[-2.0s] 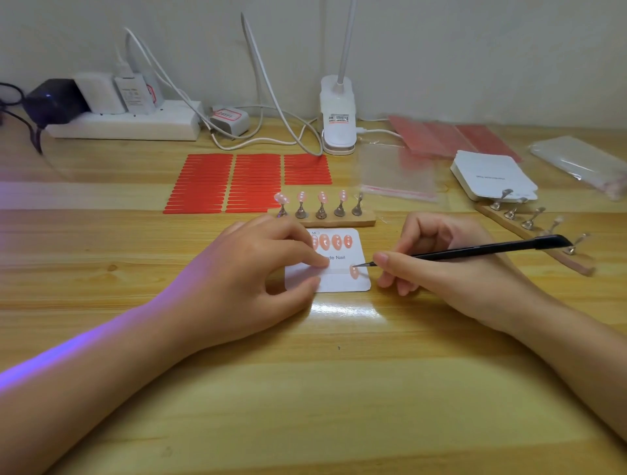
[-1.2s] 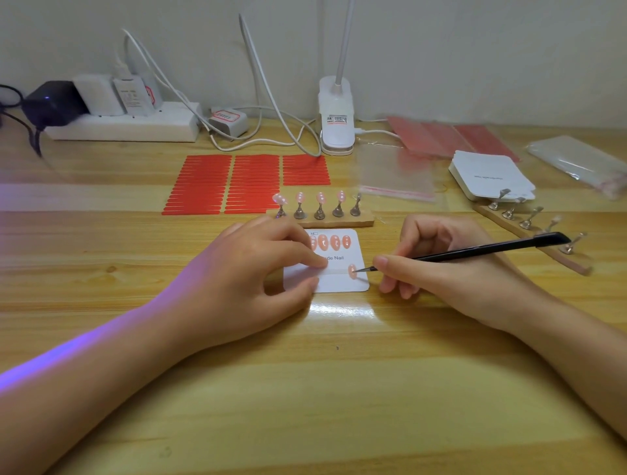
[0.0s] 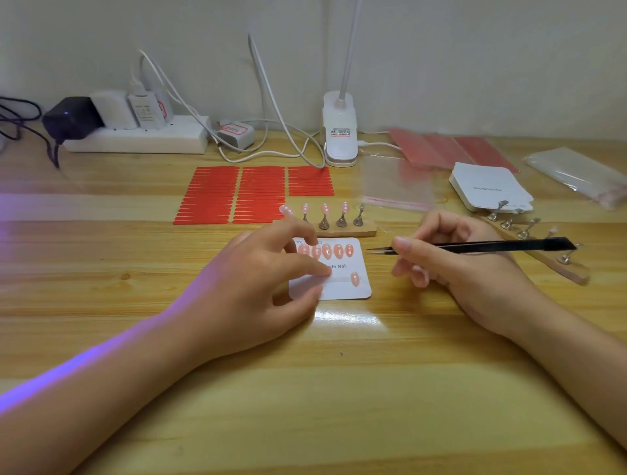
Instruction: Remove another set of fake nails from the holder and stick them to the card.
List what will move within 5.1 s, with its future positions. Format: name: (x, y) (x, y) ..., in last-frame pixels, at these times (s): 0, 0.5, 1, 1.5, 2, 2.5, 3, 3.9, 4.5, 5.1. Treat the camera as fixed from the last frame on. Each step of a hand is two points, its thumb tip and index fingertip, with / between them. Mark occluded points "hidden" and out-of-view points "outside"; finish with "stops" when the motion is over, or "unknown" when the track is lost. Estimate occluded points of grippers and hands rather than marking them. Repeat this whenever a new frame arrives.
black tweezers: (472, 247) (482, 239) (481, 240) (455, 244) (420, 257) (420, 253) (425, 238) (436, 215) (428, 226) (429, 224)
left hand: (325, 286)/(331, 276) (321, 255)/(329, 225) (352, 222)/(352, 179) (350, 220)/(346, 212) (348, 218)/(346, 216) (349, 220)/(345, 217) (350, 219)/(345, 217) stops
right hand: (396, 251)/(411, 254) (413, 235)/(410, 232) (408, 232)/(408, 227) (373, 226)/(383, 216) (358, 227)/(370, 220) (367, 219)/(344, 210) (347, 222)/(352, 221) (362, 202)/(374, 207) (357, 207)/(363, 206) (358, 205)/(366, 210)

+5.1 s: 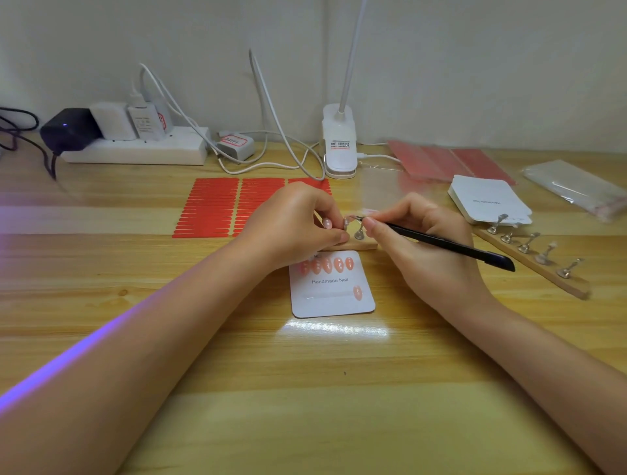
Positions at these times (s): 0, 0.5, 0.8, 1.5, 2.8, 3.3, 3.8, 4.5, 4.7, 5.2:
black tweezers: (432, 240) (447, 233) (453, 233) (460, 253) (447, 339) (445, 343) (442, 347) (496, 320) (490, 299) (421, 310)
pink fake nail: (349, 218) (364, 208) (363, 209) (357, 235) (346, 294) stops
left hand: (350, 234)/(345, 236) (350, 235)/(344, 238) (354, 234)/(347, 232) (324, 282)/(329, 283) (334, 299)/(336, 283) stops
right hand: (360, 220)/(369, 226) (374, 208)/(384, 218) (378, 208)/(392, 216) (375, 234)/(388, 242) (362, 292)/(376, 306) unknown

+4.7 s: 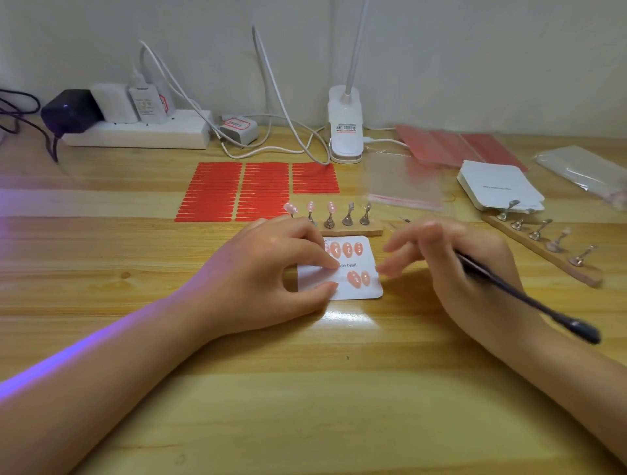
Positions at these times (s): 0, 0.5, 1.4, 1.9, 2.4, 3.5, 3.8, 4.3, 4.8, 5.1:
black tweezers: (501, 283) (428, 296) (431, 294) (430, 295) (517, 263) (465, 266) (466, 267) (467, 261) (462, 264) (466, 258)
right hand: (408, 216)/(375, 248) (351, 280)/(373, 265) (351, 280)/(379, 272) (350, 289)/(375, 273) (450, 191)/(379, 218) (376, 261)/(405, 272) (376, 262)/(407, 274) (379, 256)/(412, 267) (376, 262)/(406, 272) (382, 256)/(412, 264)

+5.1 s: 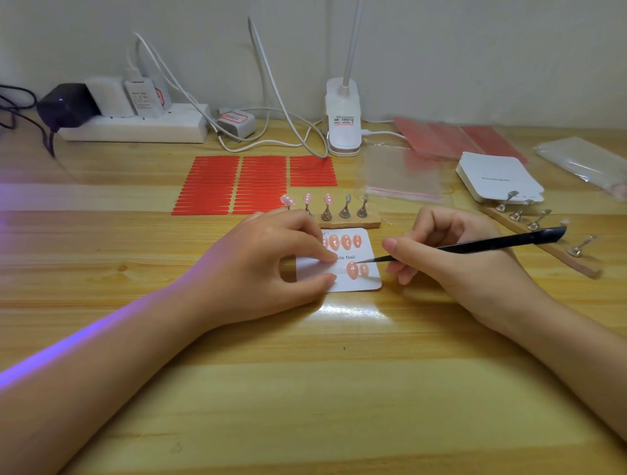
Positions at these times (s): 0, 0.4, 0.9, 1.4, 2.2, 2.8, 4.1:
black tweezers: (462, 248) (459, 253) (460, 249) (459, 253) (466, 245) (482, 221) (409, 237)
left hand: (338, 275)/(337, 262) (337, 275)/(336, 262) (337, 276)/(336, 263) (337, 275)/(336, 262) (337, 276)/(334, 264) (328, 223)/(327, 192) (331, 216)/(336, 182)
right hand: (378, 246)/(408, 255) (373, 250)/(404, 260) (377, 244)/(407, 255) (373, 249)/(403, 260) (388, 238)/(412, 249) (395, 209)/(391, 195) (345, 213)/(356, 215)

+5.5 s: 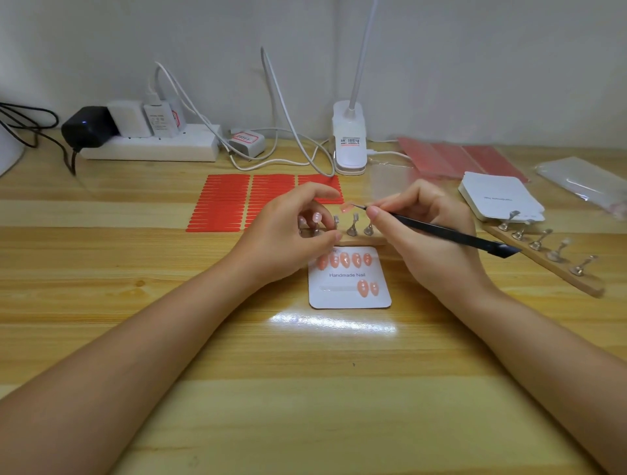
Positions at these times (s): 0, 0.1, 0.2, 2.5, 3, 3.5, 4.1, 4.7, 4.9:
black tweezers: (435, 229) (437, 229) (436, 229) hidden hidden (482, 315) (460, 282) stops
pink fake nail: (347, 208) (347, 206) (348, 205) hidden hidden (353, 288) stops
left hand: (341, 235)/(345, 198) (346, 229)/(345, 187) (339, 206)/(339, 168) (338, 296)/(336, 278) stops

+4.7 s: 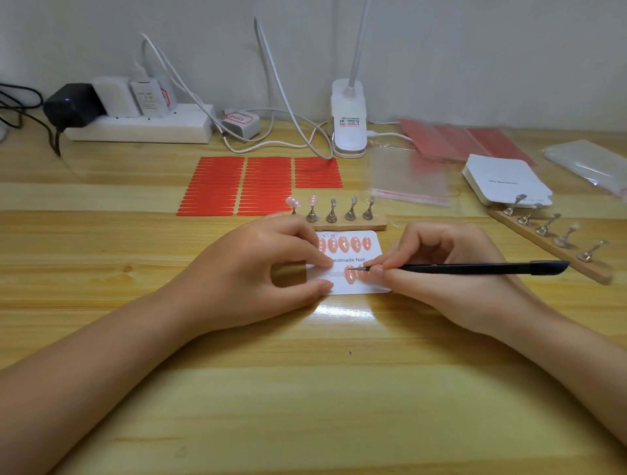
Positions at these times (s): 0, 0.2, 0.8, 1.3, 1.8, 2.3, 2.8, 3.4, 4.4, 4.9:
black tweezers: (459, 268) (459, 269) (460, 269) (463, 269) (463, 267) (466, 267) (469, 264) (464, 271) (460, 263) (472, 259)
left hand: (333, 283)/(331, 266) (333, 283)/(332, 266) (334, 281)/(332, 264) (333, 282)/(333, 264) (333, 283)/(333, 265) (335, 285)/(332, 265) (335, 281)/(333, 266) (334, 282)/(332, 265) (335, 282)/(333, 265) (335, 270)/(323, 254)
right hand: (365, 276)/(380, 276) (365, 268)/(383, 271) (367, 267)/(391, 271) (371, 267)/(387, 266) (370, 269)/(389, 271) (372, 272)/(394, 271) (372, 273)/(390, 273) (368, 280)/(392, 285) (368, 274)/(390, 273) (388, 258)/(391, 251)

